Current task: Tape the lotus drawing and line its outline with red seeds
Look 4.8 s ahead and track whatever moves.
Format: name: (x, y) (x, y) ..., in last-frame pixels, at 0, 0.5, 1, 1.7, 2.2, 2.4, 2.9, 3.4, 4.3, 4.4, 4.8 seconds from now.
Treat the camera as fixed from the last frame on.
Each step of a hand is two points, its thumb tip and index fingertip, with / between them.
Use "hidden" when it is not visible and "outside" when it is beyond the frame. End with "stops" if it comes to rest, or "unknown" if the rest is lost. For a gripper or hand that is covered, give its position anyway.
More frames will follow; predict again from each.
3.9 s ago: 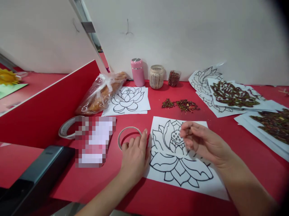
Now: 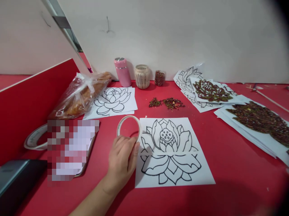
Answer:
thin roll of double-sided tape: (129, 129) (145, 139) (143, 139) (113, 151) (114, 157) (111, 154) (115, 150) stops
strip of white tape: hidden hidden hidden (163, 152) (166, 155) (166, 155) (169, 157) (170, 157) (169, 154) stops
left hand: (137, 144)/(140, 144) (152, 158)/(158, 155) (151, 157)/(155, 154) (126, 161)/(131, 146) (127, 156)/(129, 156) (127, 155)/(127, 158) (137, 159)/(129, 168) (138, 157)/(130, 167) (139, 157)/(131, 166) stops

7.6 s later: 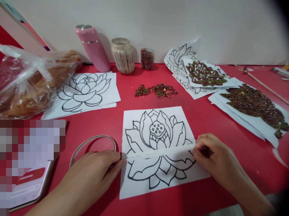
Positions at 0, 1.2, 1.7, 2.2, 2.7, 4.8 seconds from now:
left hand: (125, 161)/(118, 172) (124, 161)/(118, 170) (123, 160)/(117, 170) (122, 160)/(117, 169) (123, 160)/(117, 170) (121, 160)/(120, 166)
right hand: (196, 151)/(202, 155) (199, 150)/(205, 154) (201, 152)/(201, 146) (202, 150)/(202, 153) (198, 148)/(200, 145) (190, 185)/(190, 154)

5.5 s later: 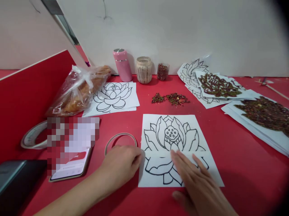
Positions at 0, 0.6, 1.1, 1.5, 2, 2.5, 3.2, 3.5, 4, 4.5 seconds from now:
thin roll of double-sided tape: (121, 147) (121, 147) (121, 148) (122, 148) (123, 147) (123, 147) (114, 144) (116, 142) (116, 138) (118, 131)
strip of white tape: (174, 155) (175, 161) (171, 157) (171, 155) (169, 157) (169, 157) (176, 159) (179, 159) stops
left hand: (139, 156)/(134, 167) (136, 158)/(135, 167) (137, 157)/(135, 167) (137, 157)/(136, 165) (136, 160)/(137, 165) (136, 160)/(137, 166) (131, 152)/(129, 157) (128, 148)/(132, 142) (130, 143)/(130, 127) (144, 163)/(145, 155)
right hand: (178, 186)/(173, 158) (149, 156)/(152, 160) (148, 153)/(151, 158) (149, 152)/(150, 157) (149, 152)/(149, 157) (148, 154)/(149, 158) (146, 154)/(150, 158) (149, 158)/(148, 158) (151, 158)/(148, 155) (152, 153)/(150, 153)

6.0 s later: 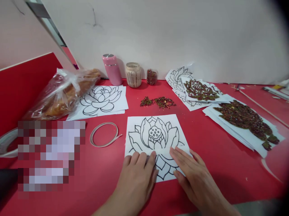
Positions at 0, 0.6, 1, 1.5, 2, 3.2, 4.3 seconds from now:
left hand: (153, 168)/(157, 153) (138, 169)/(139, 156) (152, 169)/(154, 154) (133, 172)/(131, 157) (141, 174)/(142, 161) (190, 165)/(190, 155) (190, 166)/(190, 157)
right hand: (177, 172)/(169, 153) (189, 170)/(188, 149) (172, 169)/(164, 150) (187, 169)/(187, 149) (187, 169)/(189, 149) (192, 151)/(187, 147) (192, 152)/(187, 148)

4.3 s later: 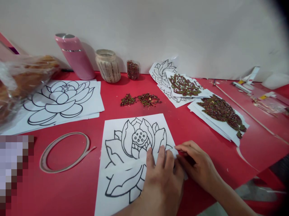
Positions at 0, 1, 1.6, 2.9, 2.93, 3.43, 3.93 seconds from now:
left hand: (180, 173)/(179, 162) (179, 173)/(179, 160) (195, 199)/(202, 190) (195, 207)/(187, 175) (194, 206)/(187, 175) (193, 203)/(188, 178) (195, 208)/(189, 178)
right hand: (180, 155)/(176, 151) (176, 150)/(174, 150) (176, 149)/(175, 150) (175, 151)/(174, 152) (175, 151)/(174, 152) (175, 154)/(175, 151) (174, 152)/(174, 152)

